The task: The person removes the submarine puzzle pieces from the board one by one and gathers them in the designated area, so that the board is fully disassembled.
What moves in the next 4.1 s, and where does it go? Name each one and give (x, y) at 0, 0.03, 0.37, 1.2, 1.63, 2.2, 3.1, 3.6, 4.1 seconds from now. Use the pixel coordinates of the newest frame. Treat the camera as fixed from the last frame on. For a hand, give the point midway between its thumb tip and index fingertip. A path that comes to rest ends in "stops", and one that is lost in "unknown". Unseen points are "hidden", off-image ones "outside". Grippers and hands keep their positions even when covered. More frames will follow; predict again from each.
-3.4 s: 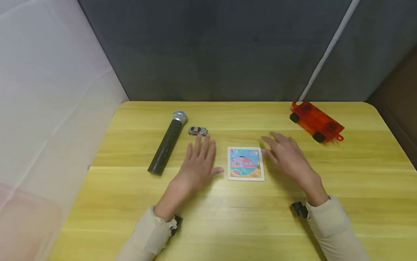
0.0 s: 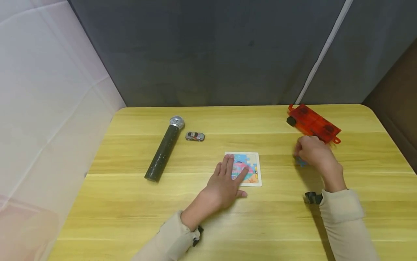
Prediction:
blue puzzle edge piece: (242, 159) (242, 159) (242, 159) (241, 158) (275, 155) (283, 157) stops
blue and purple puzzle corner piece: (233, 158) (233, 158) (233, 158) (233, 158) (233, 158) (233, 158) (231, 159) (254, 154) (268, 156)

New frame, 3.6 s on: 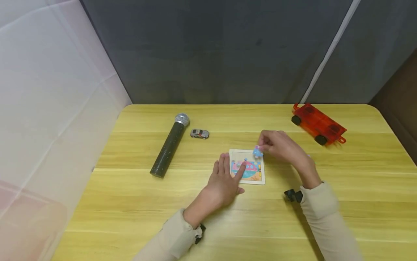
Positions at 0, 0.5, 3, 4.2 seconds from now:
blue and purple puzzle corner piece: (258, 152) (273, 154) stops
pink and blue submarine puzzle piece: (257, 166) (257, 166) (308, 175) hidden
pink puzzle center piece: (248, 166) (248, 166) (248, 166) (260, 165)
right hand: (249, 149) (263, 148) (271, 164) (253, 160)

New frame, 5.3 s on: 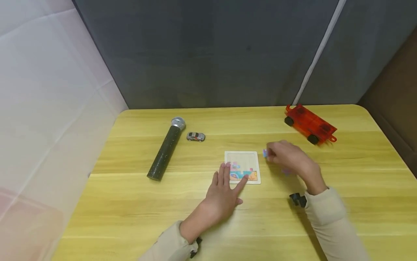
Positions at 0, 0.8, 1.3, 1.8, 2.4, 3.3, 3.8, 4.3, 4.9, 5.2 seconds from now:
pink and blue submarine tail puzzle piece: (234, 166) (234, 167) (265, 164) (272, 167) stops
orange puzzle corner piece: (253, 175) (253, 175) (253, 175) (253, 175) (252, 176) (271, 176) (310, 190) (308, 190) stops
blue and tan puzzle edge piece: (242, 175) (242, 175) (242, 175) (242, 175) (242, 175) (242, 175) (242, 175) (242, 175) (242, 175) (257, 167)
right hand: (251, 160) (226, 164) (254, 161) (262, 163) (244, 176) (265, 174) (304, 182) (249, 173) (237, 171) (252, 166)

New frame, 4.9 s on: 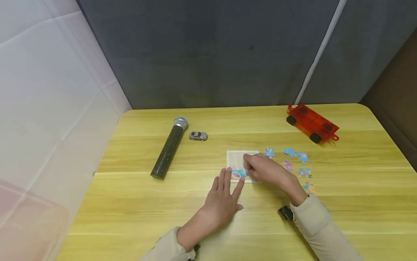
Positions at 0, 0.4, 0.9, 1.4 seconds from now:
blue and tan puzzle edge piece: (244, 174) (259, 166) (290, 181) (289, 182)
right hand: (239, 170) (254, 164) (287, 176) (255, 171)

